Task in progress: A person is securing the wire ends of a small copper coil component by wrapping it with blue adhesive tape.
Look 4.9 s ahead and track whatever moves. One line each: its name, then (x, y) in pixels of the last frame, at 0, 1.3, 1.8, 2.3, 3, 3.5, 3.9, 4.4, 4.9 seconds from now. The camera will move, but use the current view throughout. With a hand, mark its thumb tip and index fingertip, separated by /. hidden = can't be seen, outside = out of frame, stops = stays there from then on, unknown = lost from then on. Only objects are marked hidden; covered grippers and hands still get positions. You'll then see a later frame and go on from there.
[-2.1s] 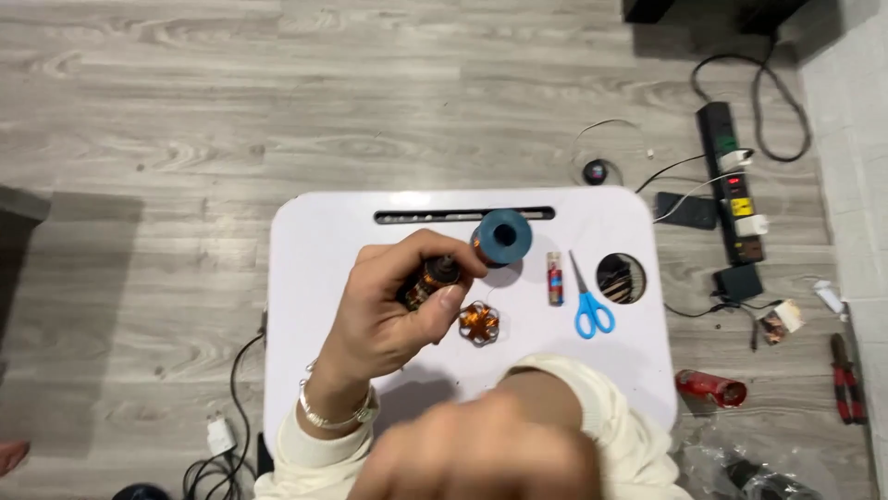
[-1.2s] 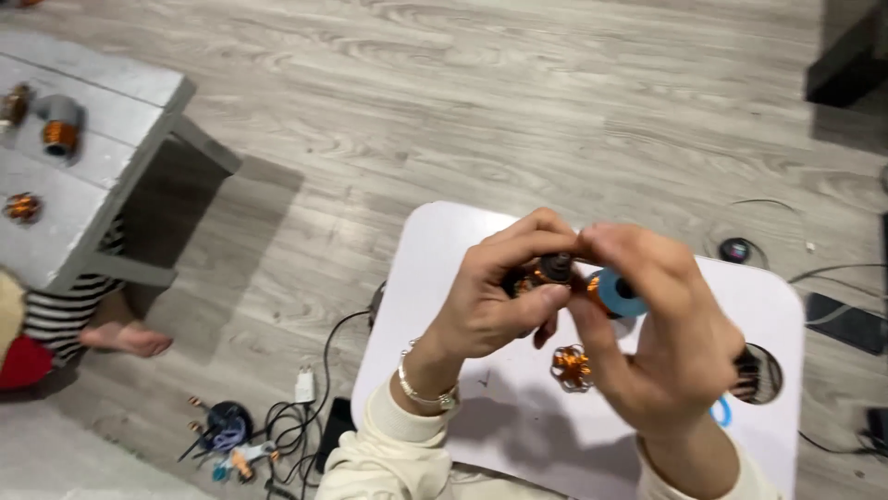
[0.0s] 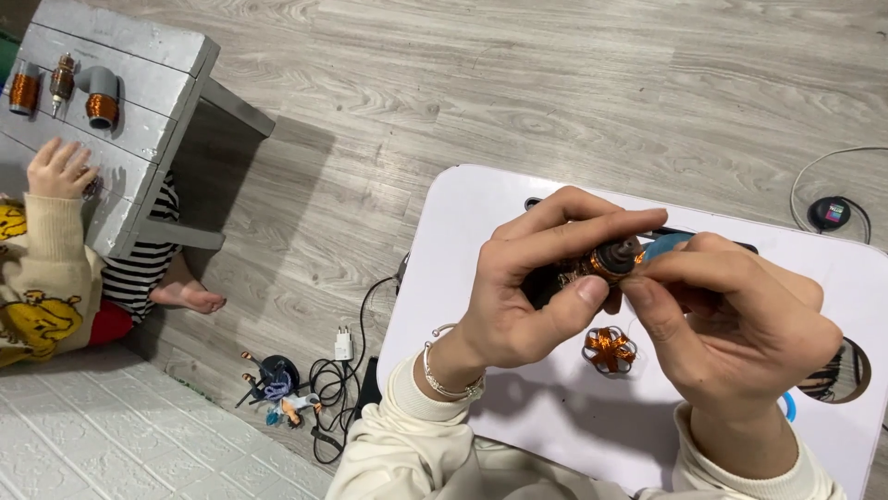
motor armature with copper winding: (586, 269) (576, 275) (573, 270) (577, 272) (587, 267) (577, 274) (567, 275) (569, 279) (571, 284)
left hand: (595, 294)/(645, 224) (591, 299)/(644, 234) (587, 283)/(639, 232) (581, 286)/(642, 234) (590, 276)/(635, 220) (586, 286)/(633, 235) (578, 294)/(623, 244) (579, 307)/(628, 252) (588, 306)/(630, 265)
right hand: (629, 279)/(651, 272) (617, 291)/(643, 278) (614, 288)/(642, 279) (616, 291)/(639, 281) (615, 277)/(647, 269) (608, 286)/(636, 269) (606, 281)/(633, 272) (604, 292)/(632, 275) (603, 299)/(629, 270)

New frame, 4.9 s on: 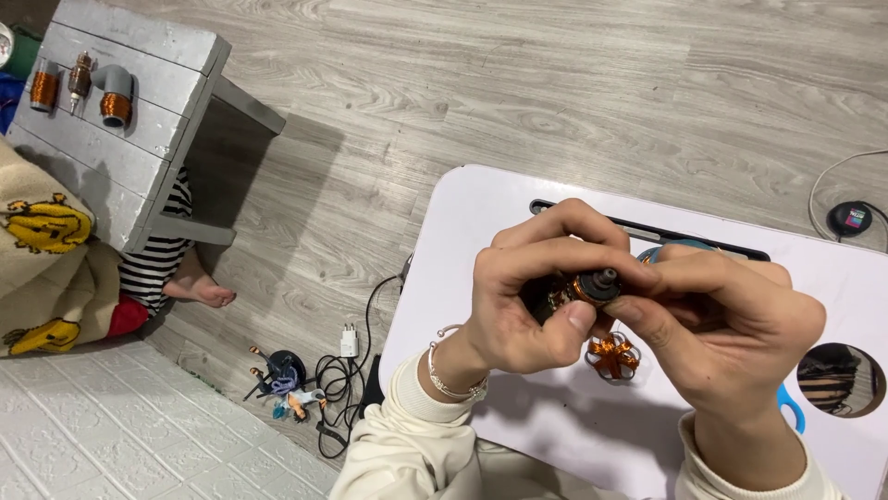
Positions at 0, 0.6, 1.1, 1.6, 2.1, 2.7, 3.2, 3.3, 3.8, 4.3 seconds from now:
motor armature with copper winding: (574, 292) (584, 267) (599, 259) (581, 283) (580, 288) (615, 270) (591, 283) (591, 283) stops
left hand: (591, 315)/(635, 274) (594, 280)/(639, 217) (610, 257)/(635, 197) (601, 303)/(644, 235) (606, 308)/(646, 252) (623, 287)/(655, 221) (601, 308)/(646, 247) (603, 307)/(647, 245) (608, 307)/(642, 257) (604, 312)/(643, 255)
right hand: (609, 307)/(636, 278) (619, 282)/(649, 268) (632, 272)/(661, 265) (627, 301)/(654, 281) (630, 306)/(657, 292) (657, 283)/(688, 276) (640, 299)/(668, 278) (649, 299)/(674, 279) (650, 298)/(674, 278) (641, 299)/(664, 281)

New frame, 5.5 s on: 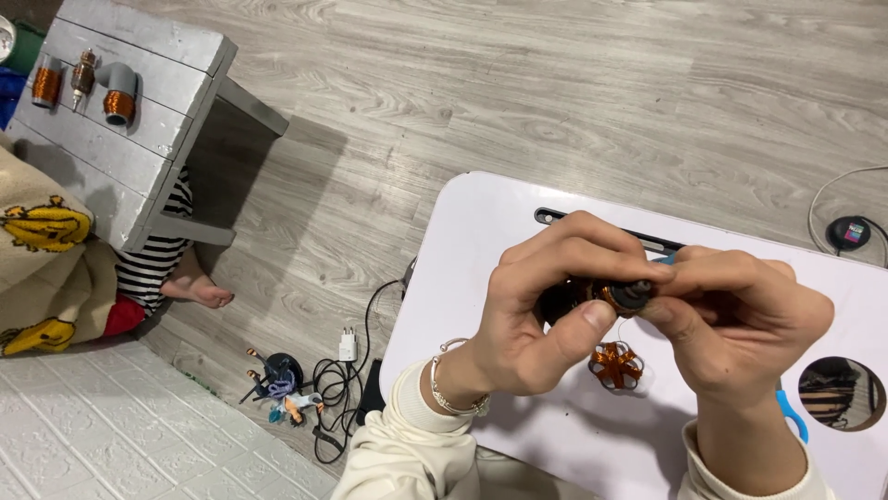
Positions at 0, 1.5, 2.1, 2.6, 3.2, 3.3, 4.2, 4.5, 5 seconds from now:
left hand: (606, 318)/(648, 279) (609, 319)/(657, 266) (599, 317)/(648, 275) (611, 304)/(652, 259) (605, 304)/(656, 248) (606, 297)/(658, 234) (594, 316)/(648, 259) (599, 312)/(651, 259) (606, 292)/(659, 223)
right hand: (640, 313)/(665, 289) (636, 304)/(664, 277) (639, 305)/(666, 277) (633, 306)/(662, 289) (634, 297)/(660, 285) (632, 297)/(659, 282) stops

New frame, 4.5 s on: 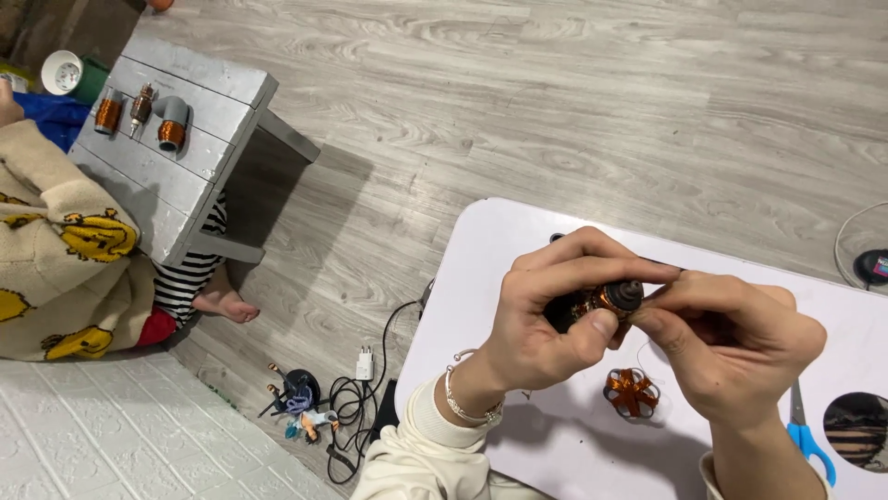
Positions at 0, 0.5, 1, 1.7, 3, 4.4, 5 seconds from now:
motor armature with copper winding: (592, 303) (604, 296) (597, 296) (606, 291) (604, 298) (606, 292) (610, 292)
left hand: (607, 327)/(656, 277) (614, 307)/(663, 244) (614, 315)/(660, 260) (623, 292)/(663, 244) (615, 295)/(666, 269) (633, 319)/(647, 255) (633, 312)/(648, 254)
right hand: (634, 318)/(659, 307) (636, 313)/(663, 299) (633, 307)/(661, 302) (629, 303)/(651, 306) (635, 315)/(654, 312) (638, 304)/(662, 297) (651, 298)/(673, 303)

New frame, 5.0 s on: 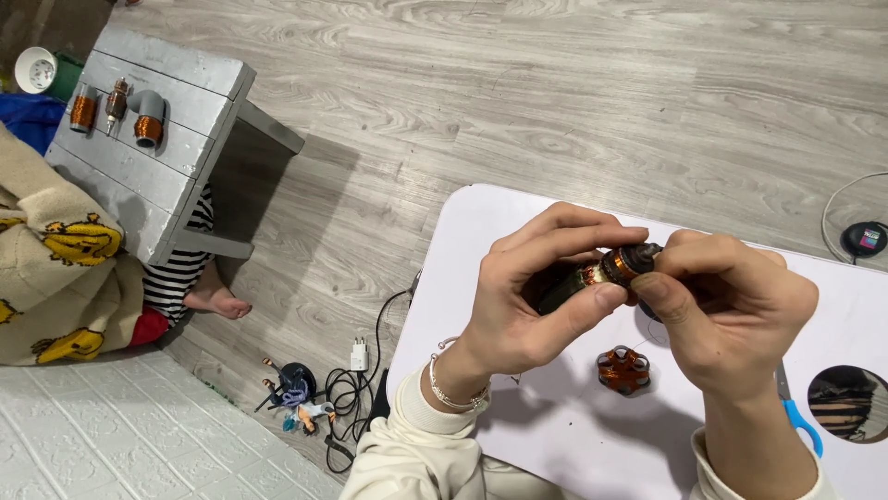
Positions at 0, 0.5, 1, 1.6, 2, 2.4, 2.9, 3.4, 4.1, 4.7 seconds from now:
motor armature with copper winding: (592, 278) (585, 280) (575, 295) (577, 290) (587, 288) (574, 293) (564, 300) stops
left hand: (616, 298)/(629, 238) (608, 299)/(629, 241) (581, 313)/(609, 275) (602, 319)/(642, 241) (595, 286)/(638, 243) (584, 309)/(628, 260) (574, 326)/(620, 269) (577, 325)/(615, 272) (580, 327)/(616, 278) (580, 317)/(620, 273)
right hand: (636, 282)/(659, 287) (626, 288)/(646, 284) (619, 311)/(633, 295) (622, 301)/(644, 291) (622, 305)/(643, 296) (623, 313)/(639, 293) (625, 311)/(643, 290) (621, 306)/(639, 289) stops

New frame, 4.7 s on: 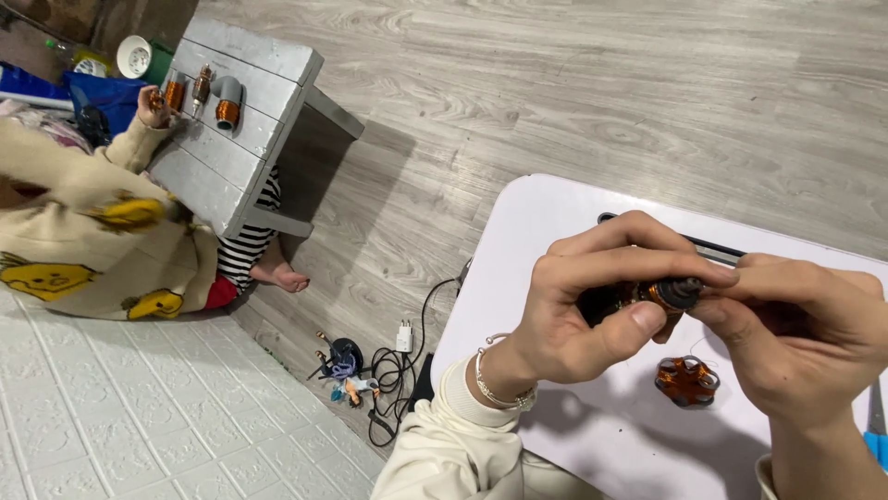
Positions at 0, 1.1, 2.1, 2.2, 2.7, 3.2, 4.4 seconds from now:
motor armature with copper winding: (638, 299) (660, 295) (650, 301) (652, 302) (681, 306) (649, 294) (669, 288)
left hand: (652, 319)/(705, 275) (690, 320)/(721, 256) (684, 329)/(714, 264) (691, 333)/(713, 266) (649, 301)/(678, 237) (671, 318)/(722, 243) (678, 287)/(727, 249)
right hand: (697, 310)/(718, 293) (706, 311)/(731, 297) (717, 298)/(736, 298) (731, 298)/(757, 290) (791, 302)/(793, 322) (706, 304)/(733, 283) (707, 312)/(729, 295)

